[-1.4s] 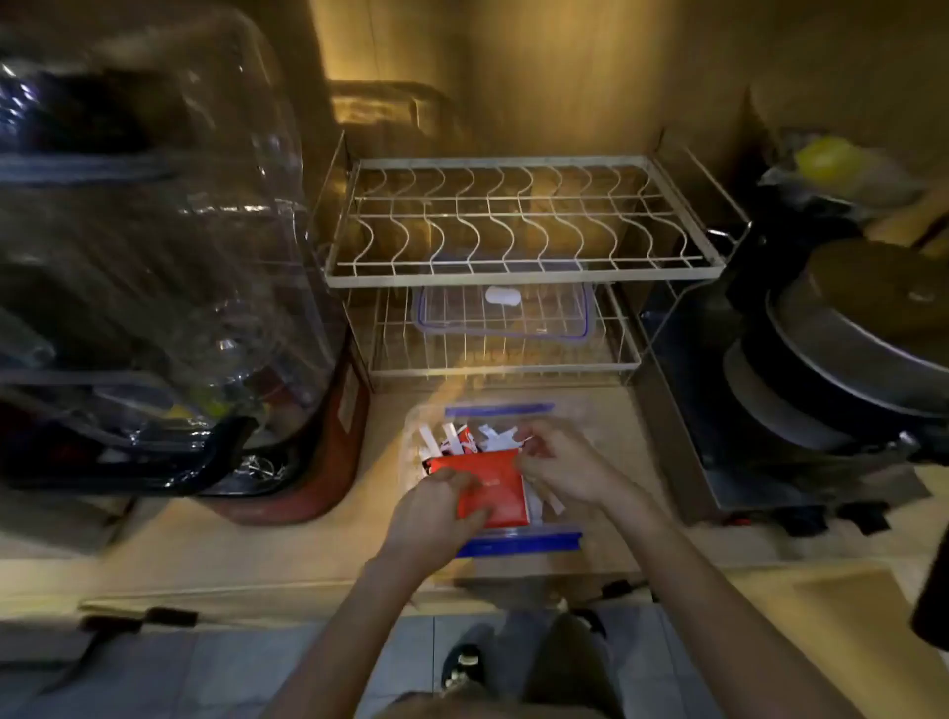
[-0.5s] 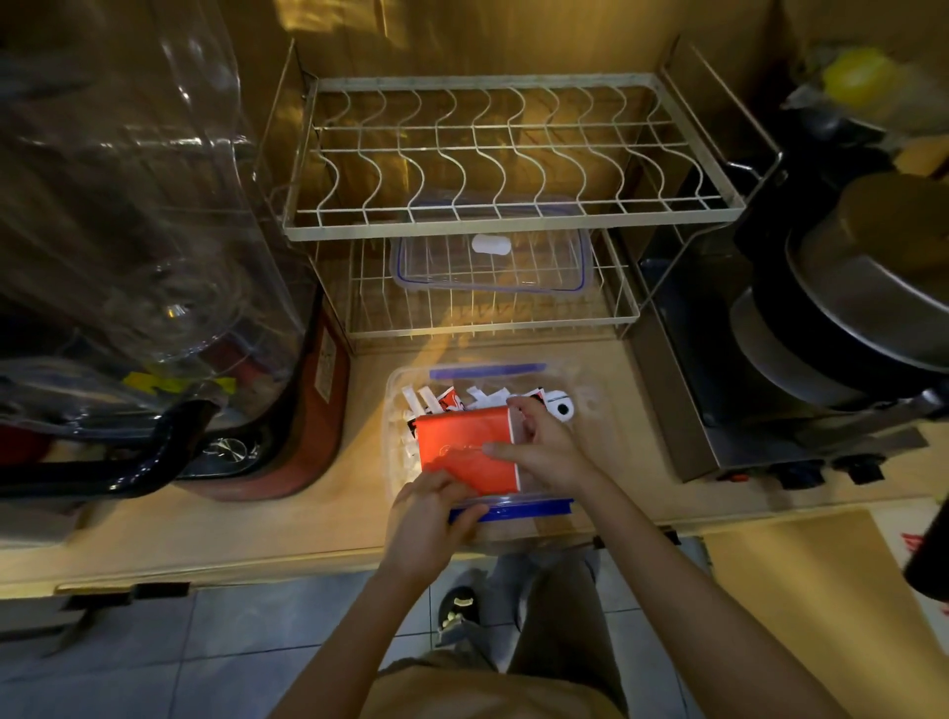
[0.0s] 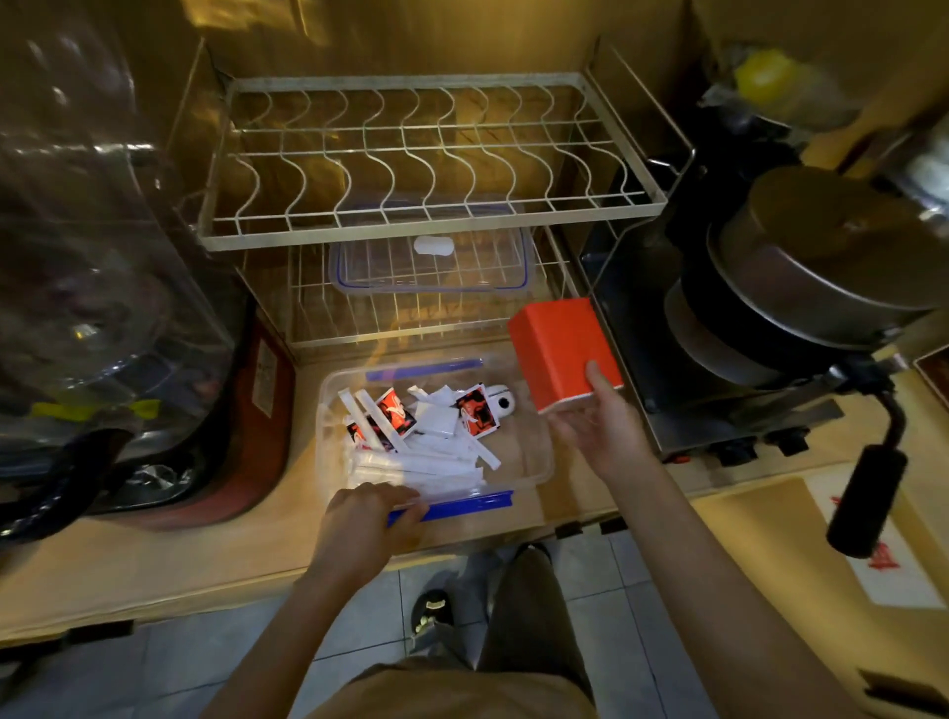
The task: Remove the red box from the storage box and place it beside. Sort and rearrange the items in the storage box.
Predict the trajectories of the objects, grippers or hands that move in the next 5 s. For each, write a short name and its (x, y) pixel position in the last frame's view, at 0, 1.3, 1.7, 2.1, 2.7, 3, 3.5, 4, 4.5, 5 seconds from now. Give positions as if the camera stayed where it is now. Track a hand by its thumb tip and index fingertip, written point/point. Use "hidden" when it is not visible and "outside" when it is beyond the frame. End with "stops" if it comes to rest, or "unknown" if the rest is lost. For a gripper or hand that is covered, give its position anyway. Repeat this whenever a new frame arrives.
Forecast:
red box: (565, 353) (551, 389) stops
red and black sachets: (474, 411) (458, 402) (418, 378) (367, 411) (359, 418) (387, 394) (480, 451) (479, 464) (487, 465) (487, 465)
white earbud case with black spot: (500, 400) (500, 400) (500, 400) (500, 400) (500, 400) (500, 400) (500, 400) (500, 400) (499, 388) (498, 375)
small white rectangular block: (436, 418) (436, 418) (436, 418) (436, 418) (436, 418) (436, 418) (436, 418) (435, 411) (437, 413) (457, 373)
left hand: (423, 498)/(423, 487) (395, 442)/(371, 405) (400, 445)/(375, 410) (386, 444)/(356, 413) (383, 450)/(362, 434) (386, 452)/(372, 446) (390, 452)/(379, 446) (428, 435)/(426, 387) (430, 425)/(437, 391) (475, 385)/(451, 356)
right hand: (581, 366)/(571, 378) (461, 409)/(485, 381) (424, 384)/(424, 376) (368, 416)/(377, 407) (364, 426)/(364, 428) (390, 385)/(389, 388) (483, 433)/(477, 431) (491, 432)/(471, 421) (487, 403)/(474, 381) (491, 382)/(497, 346)

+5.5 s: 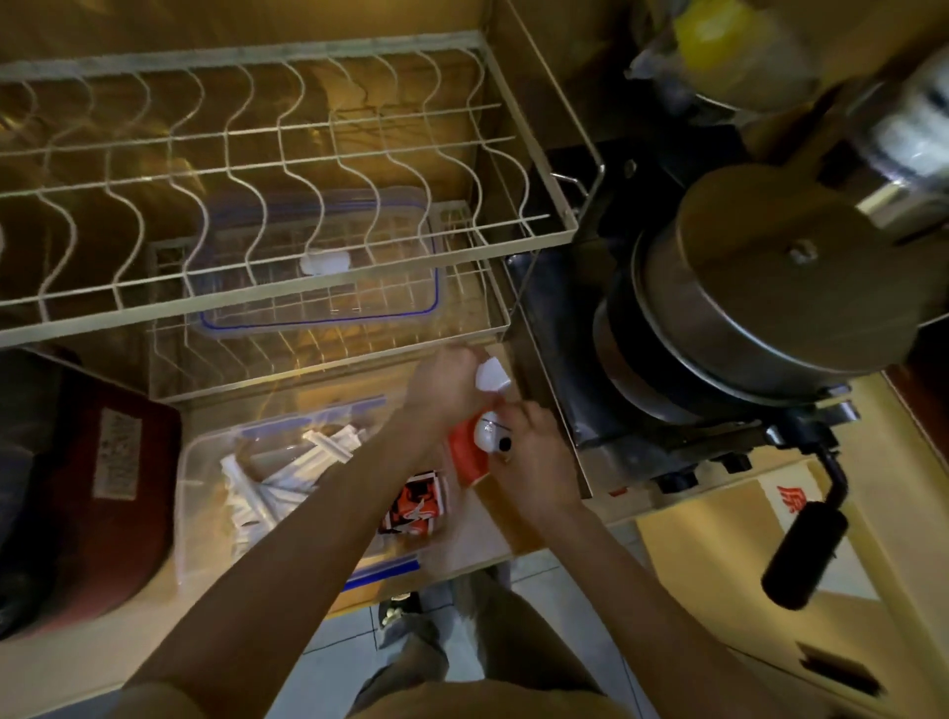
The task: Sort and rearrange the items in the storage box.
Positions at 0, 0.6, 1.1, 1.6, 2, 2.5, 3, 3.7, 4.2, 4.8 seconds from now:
red and black sachets: (415, 504) (415, 504) (391, 508) (389, 505) (362, 488) (345, 502) (340, 504) (371, 492) (415, 499) (387, 529)
small white rectangular block: (492, 375) (479, 391) stops
left hand: (506, 391)/(489, 367) (460, 381)/(464, 359) (349, 506)/(358, 505) (350, 516)/(353, 526) (338, 508)/(340, 480) (323, 513)/(334, 498) (322, 519)/(331, 499) (367, 492)/(362, 500) (428, 494)/(425, 494) (383, 507)/(394, 512)
right hand: (495, 448)/(495, 398) (474, 445)/(465, 407) (387, 510)/(381, 478) (393, 505)/(392, 490) (359, 495)/(348, 468) (356, 515)/(345, 490) (359, 509)/(351, 493) (416, 454)/(406, 441) (438, 475)/(447, 462) (385, 487)/(378, 481)

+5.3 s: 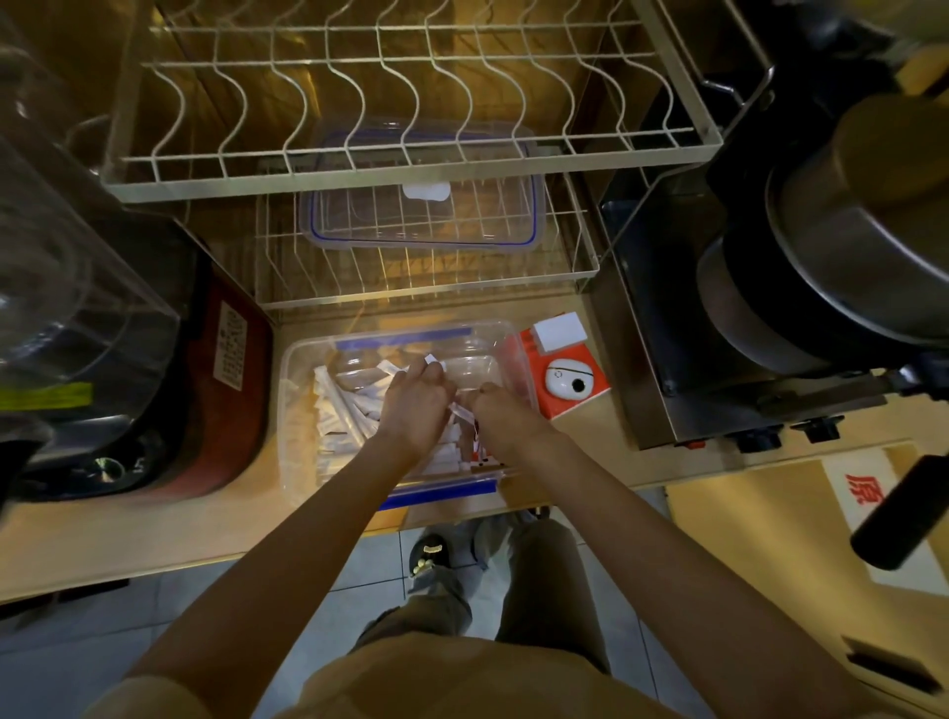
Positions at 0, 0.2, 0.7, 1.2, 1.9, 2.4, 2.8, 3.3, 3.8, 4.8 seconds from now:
red and black sachets: (477, 445) (474, 445) (463, 443) (469, 431) (478, 414) stops
bunch of white paper-wrapped sticks: (363, 422) (361, 424) (407, 428) (383, 425) (376, 421) (387, 417) (383, 425) (395, 420) (384, 434) (389, 422)
left hand: (444, 400)/(451, 391) (437, 397)/(444, 385) (384, 405)/(385, 403) (375, 441)/(370, 400) (348, 404)/(360, 382) (335, 387)/(351, 385) (371, 428)/(378, 409) (386, 410)/(396, 379) (392, 425)/(400, 390) (388, 440)/(397, 405)
right hand: (478, 422)/(458, 404) (477, 420)/(467, 405) (473, 415)/(459, 415) (424, 425)/(406, 391) (401, 434)/(385, 399) (405, 428)/(399, 417) (409, 463)/(396, 429) (430, 402)/(402, 356) (418, 474)/(393, 397) (387, 433)/(393, 419)

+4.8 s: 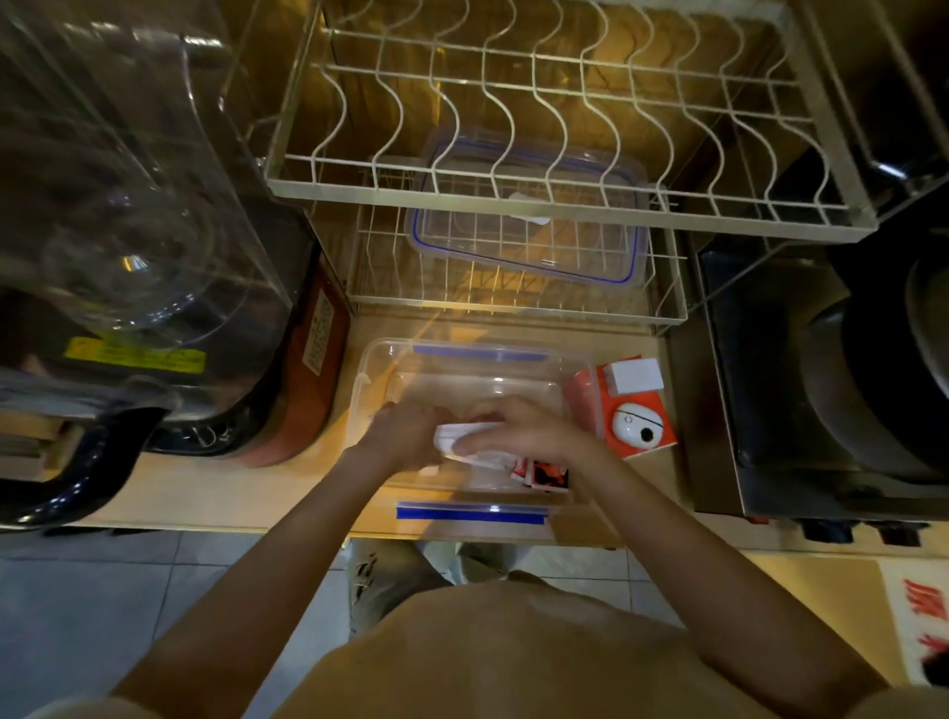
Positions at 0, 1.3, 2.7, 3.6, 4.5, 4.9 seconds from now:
red and black sachets: (543, 473) (543, 473) (543, 473) (516, 465) (535, 473) (539, 484)
bunch of white paper-wrapped sticks: (467, 443) (459, 394) (484, 386) (461, 467) (482, 472) (483, 475)
left hand: (444, 450)/(456, 416) (480, 420)/(480, 396) (487, 417)/(481, 381) (427, 487)/(445, 432) (476, 452)/(462, 446) (470, 451)/(459, 461)
right hand: (453, 448)/(458, 433) (419, 411)/(430, 373) (446, 394)/(443, 379) (514, 463)/(500, 417) (544, 433)/(527, 430) (520, 446)/(516, 429)

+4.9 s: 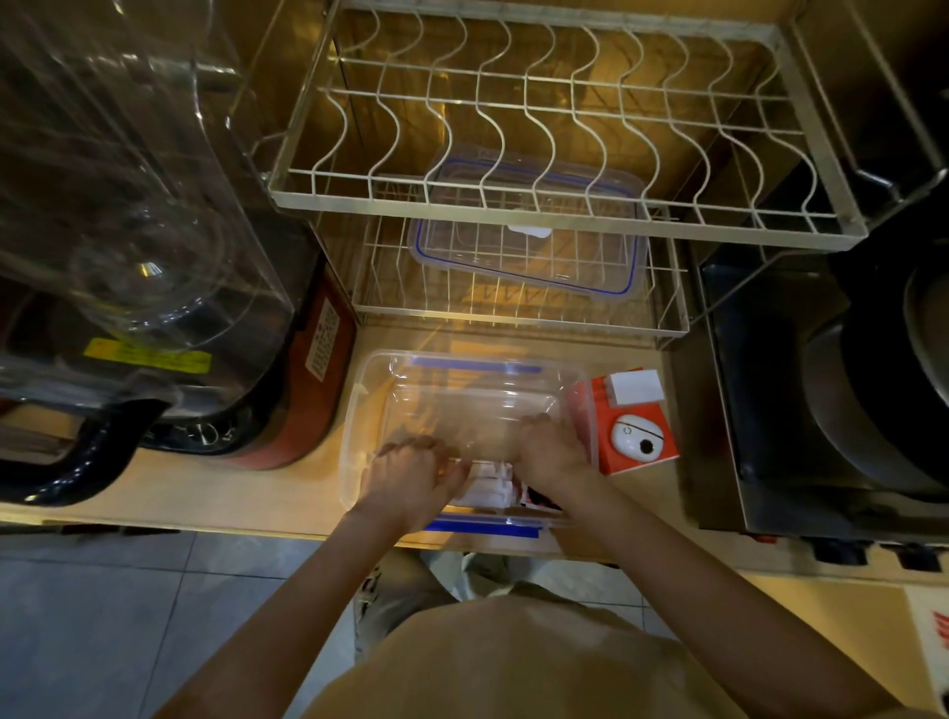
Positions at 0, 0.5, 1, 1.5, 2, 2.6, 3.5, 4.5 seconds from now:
red and black sachets: (537, 494) (538, 490) (520, 485) (538, 495) (531, 497) (534, 493) (553, 470) (553, 470)
bunch of white paper-wrapped sticks: (480, 483) (479, 484) (478, 483) (476, 485) (476, 484) (475, 484) (458, 486) (448, 488)
left hand: (467, 458)/(457, 468) (464, 456)/(454, 464) (465, 456)/(457, 457) (464, 454)/(452, 455) (461, 454)/(453, 460) (455, 454)/(455, 463) (435, 462)/(452, 447) (415, 455)/(441, 443)
right hand: (519, 456)/(516, 439) (525, 440)/(522, 447) (521, 484)/(510, 449) (515, 456)/(512, 452) (520, 455)/(515, 446) (529, 462)/(507, 457) (482, 472)/(468, 466) (476, 463)/(477, 478)

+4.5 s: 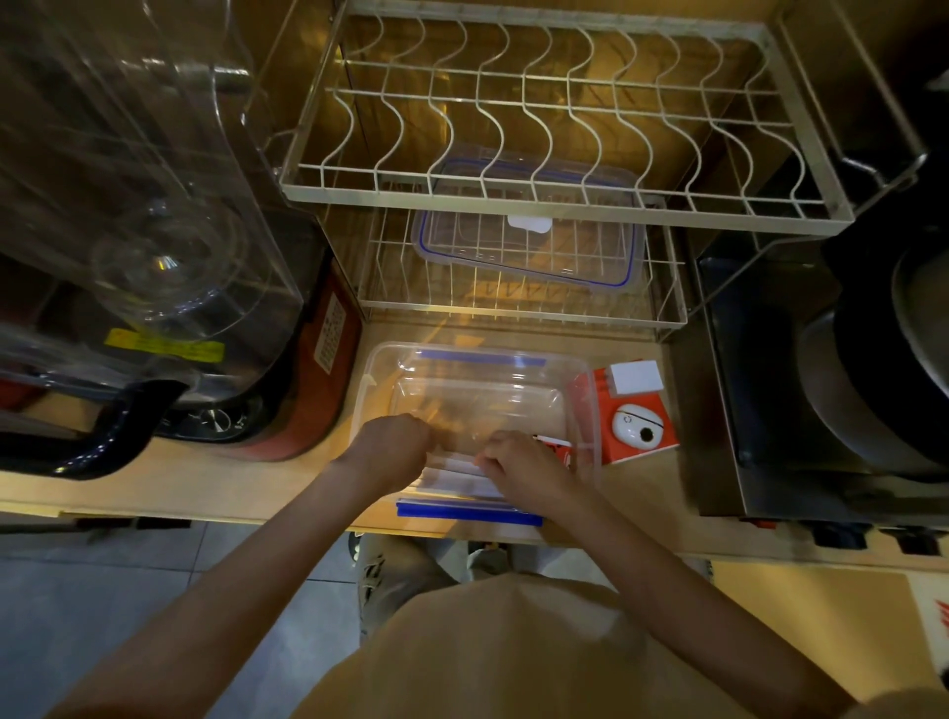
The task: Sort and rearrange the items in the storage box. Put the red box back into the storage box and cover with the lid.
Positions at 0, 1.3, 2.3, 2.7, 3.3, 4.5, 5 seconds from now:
red box: (633, 411) (633, 411) (633, 411) (633, 411) (622, 403) (414, 407) (421, 396)
white earbud case with black spot: (636, 427) (634, 424) (528, 393) (534, 394) (548, 397) stops
small white rectangular block: (635, 377) (645, 379) (508, 395) stops
left hand: (420, 444)/(445, 434) (628, 389)/(644, 355) (521, 416)/(504, 402) (518, 422)/(509, 393) (507, 428)/(497, 404) (422, 459)/(363, 398) (423, 456)/(376, 401)
right hand: (480, 452)/(481, 468) (614, 423)/(653, 400) (537, 398)/(542, 383) (531, 428)/(554, 416) (591, 430)/(638, 373) (403, 458)/(407, 370) (432, 449)/(423, 378)

